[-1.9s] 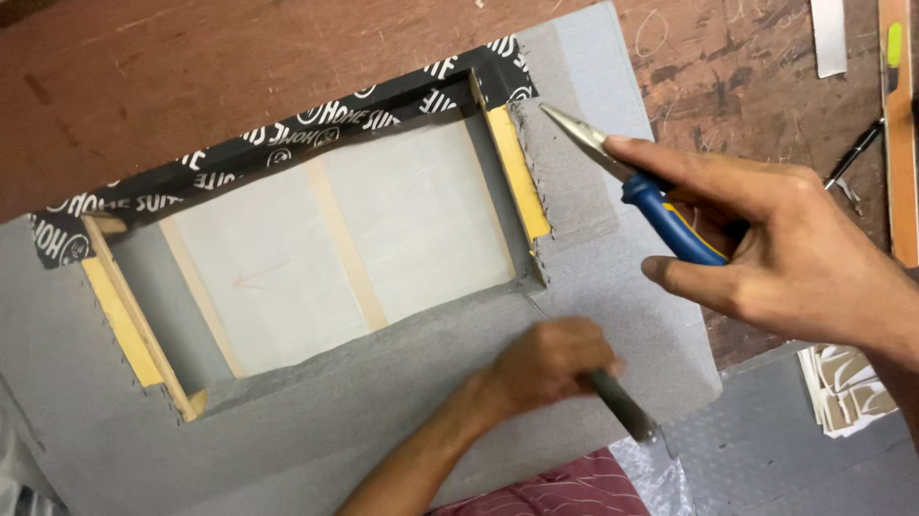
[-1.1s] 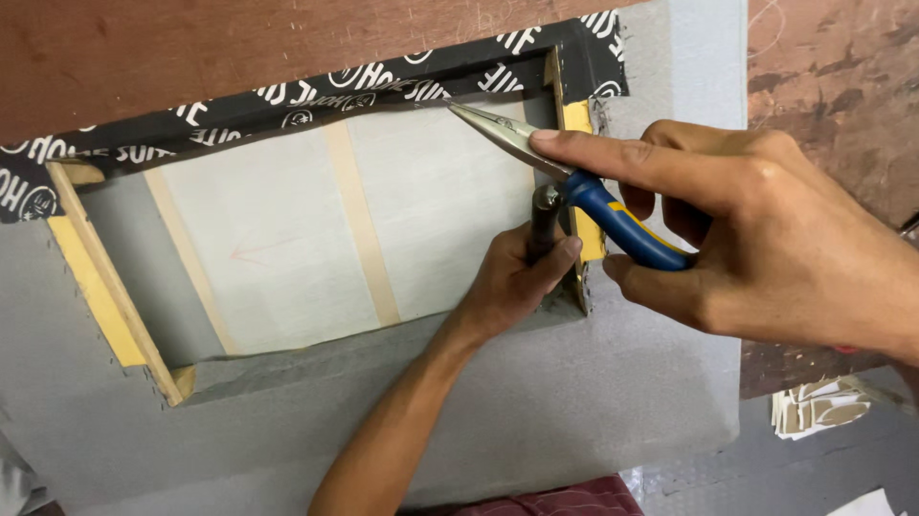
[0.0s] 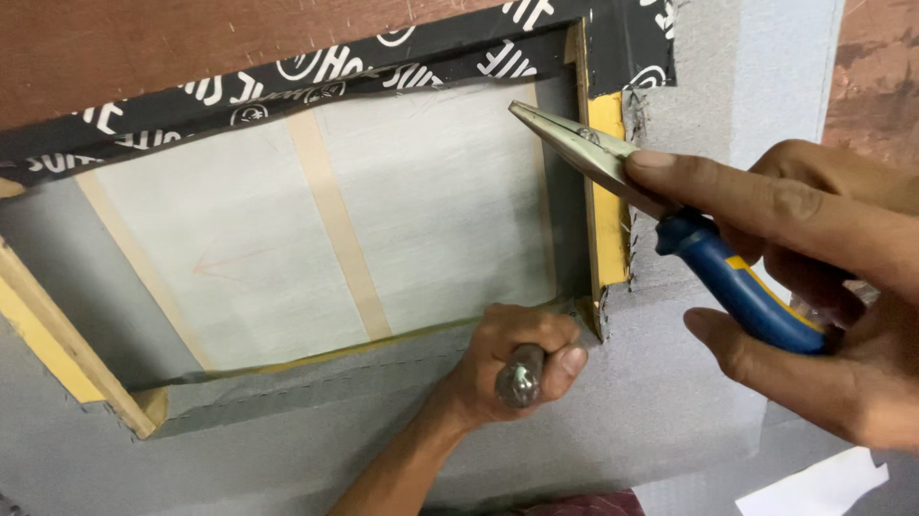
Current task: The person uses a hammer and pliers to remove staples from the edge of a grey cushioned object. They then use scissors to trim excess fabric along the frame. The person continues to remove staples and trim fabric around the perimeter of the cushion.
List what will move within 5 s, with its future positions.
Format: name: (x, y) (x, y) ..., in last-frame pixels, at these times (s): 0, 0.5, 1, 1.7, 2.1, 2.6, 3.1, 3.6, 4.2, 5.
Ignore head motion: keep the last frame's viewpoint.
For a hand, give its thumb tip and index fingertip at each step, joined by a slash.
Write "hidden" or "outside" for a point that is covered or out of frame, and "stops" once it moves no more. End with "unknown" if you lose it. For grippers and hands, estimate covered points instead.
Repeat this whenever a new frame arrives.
blue and yellow needle-nose pliers: (678, 229) (652, 223) (638, 220) (635, 303) (850, 249) (854, 260) (798, 254) (691, 265) (733, 298) (636, 352)
dark-handled awl: (526, 367) (492, 409) (495, 331) (574, 291) (573, 292) (491, 260) (496, 258) (568, 271) (599, 310) (460, 299)
left hand: (579, 351)/(553, 367) (549, 391)/(511, 408) (558, 319)/(532, 345) (621, 313)/(577, 331) (611, 310)/(571, 330) (538, 259)/(515, 298) (543, 251)/(518, 292) (609, 277)/(581, 306) (647, 321)/(620, 335) (485, 311)/(475, 299)
right hand: (705, 318)/(658, 155) (684, 304)/(633, 164) (672, 298)/(622, 164) (733, 383)/(623, 254) (765, 375)/(746, 186) (791, 369)/(834, 195) (755, 362)/(786, 192) (711, 367)/(691, 197) (764, 412)/(723, 293) (645, 398)/(627, 334)

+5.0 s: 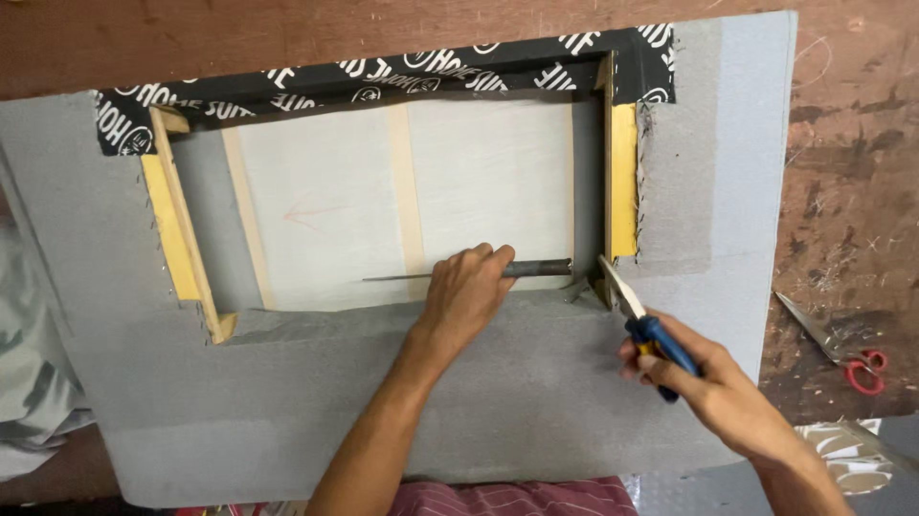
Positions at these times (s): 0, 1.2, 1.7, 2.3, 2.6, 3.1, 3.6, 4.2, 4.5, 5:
blue and yellow needle-nose pliers: (643, 328) (635, 329) (625, 321) (620, 325) (626, 337) (650, 344) (664, 342) (628, 331) (615, 360) (608, 327)
left hand: (515, 282)/(508, 271) (560, 298)/(549, 293) (564, 296)/(566, 300) (562, 305)/(567, 308) (557, 301)/(553, 310) (580, 310)/(573, 278) (570, 283)/(573, 276) (564, 293)/(560, 287) (555, 289)/(550, 274) (535, 297)/(537, 299)
right hand: (649, 365)/(636, 317) (655, 356)/(638, 315) (651, 339)/(643, 312) (604, 328)/(618, 350) (605, 356)/(631, 384) (642, 365)/(656, 376) (667, 360)/(676, 354) (608, 343)/(621, 363) (594, 371)/(596, 370) (602, 340)/(617, 332)

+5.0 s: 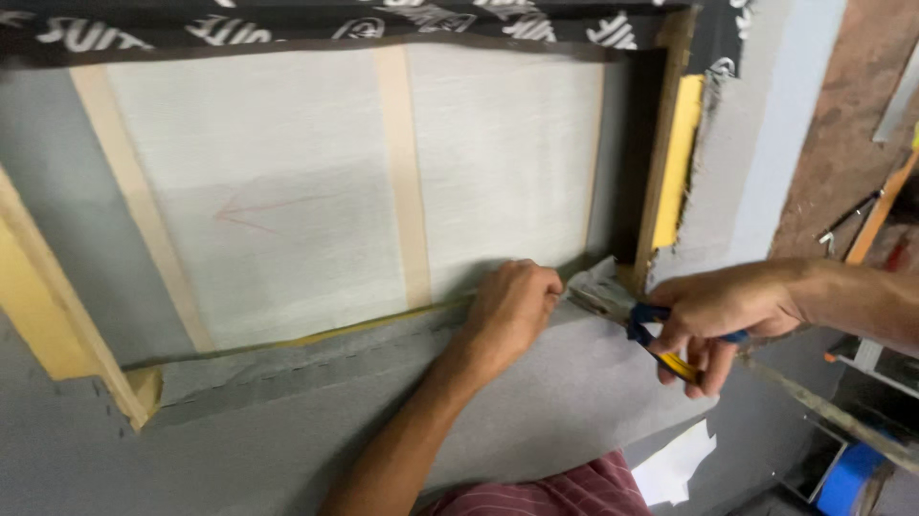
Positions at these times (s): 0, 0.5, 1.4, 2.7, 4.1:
blue and yellow needle-nose pliers: (640, 321) (628, 321) (612, 351) (667, 344) (647, 302)
left hand: (557, 293)/(557, 295) (545, 306)/(562, 297) (545, 300)/(555, 296) (576, 289)/(587, 290) (576, 284)/(584, 286)
right hand: (645, 339)/(643, 323) (614, 325)/(613, 343) (596, 365)/(585, 357) (718, 372)/(662, 355) (711, 327)/(640, 277)

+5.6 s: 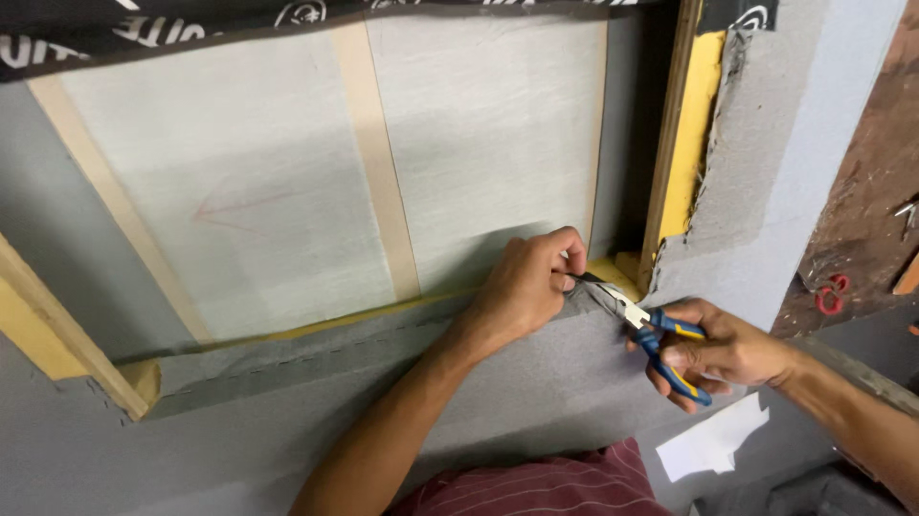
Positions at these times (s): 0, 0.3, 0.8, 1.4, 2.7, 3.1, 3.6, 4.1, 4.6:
blue and yellow needle-nose pliers: (648, 328) (651, 328) (681, 326) (736, 309) (759, 159) (752, 160) (692, 182) (668, 135) (618, 297)
left hand: (562, 280)/(577, 271) (583, 294)/(579, 283) (592, 315)/(591, 307) (627, 305)/(603, 305) (584, 320)/(595, 306) (575, 338)/(583, 327) (576, 350)/(577, 341) (571, 272)/(542, 267) (329, 343)/(314, 326)
right hand: (664, 357)/(636, 349) (659, 350)/(629, 343) (759, 345)/(691, 287) (759, 342)/(725, 285) (751, 164)/(763, 114) (749, 162)/(755, 123) (722, 178)/(734, 133) (696, 168)/(696, 128) (611, 308)/(627, 291)

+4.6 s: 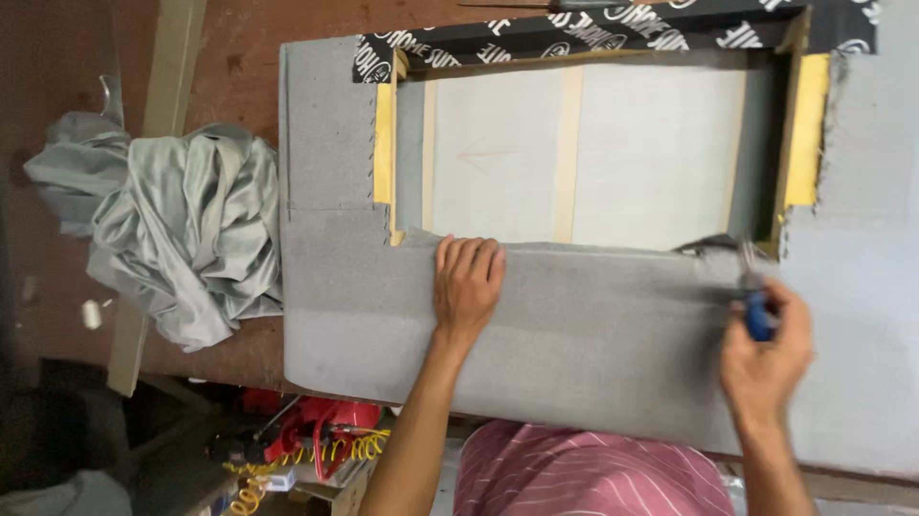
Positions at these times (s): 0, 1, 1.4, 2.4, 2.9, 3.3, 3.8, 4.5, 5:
blue and yellow needle-nose pliers: (754, 295) (655, 322) (652, 322) (656, 324) (659, 318) (662, 315) (663, 315) (659, 315) (666, 313)
right hand: (745, 308)/(764, 289) (673, 337)/(681, 315) (667, 346)/(677, 315) (673, 337)/(680, 314) (677, 344)/(684, 310) stops

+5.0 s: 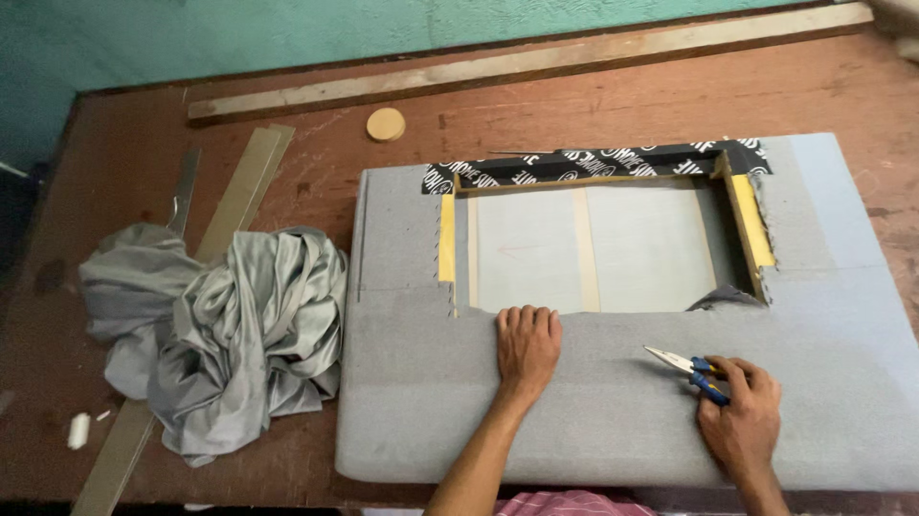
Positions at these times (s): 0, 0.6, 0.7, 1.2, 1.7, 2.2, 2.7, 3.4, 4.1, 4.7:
left hand: (557, 315)/(547, 320) (554, 315)/(546, 320) (552, 316)/(545, 322) (547, 317)/(539, 313) (538, 318)/(530, 314) (577, 342)/(564, 311) (583, 339)/(569, 309) (582, 341)/(568, 311) (582, 339)/(568, 311) (576, 335)/(564, 309)

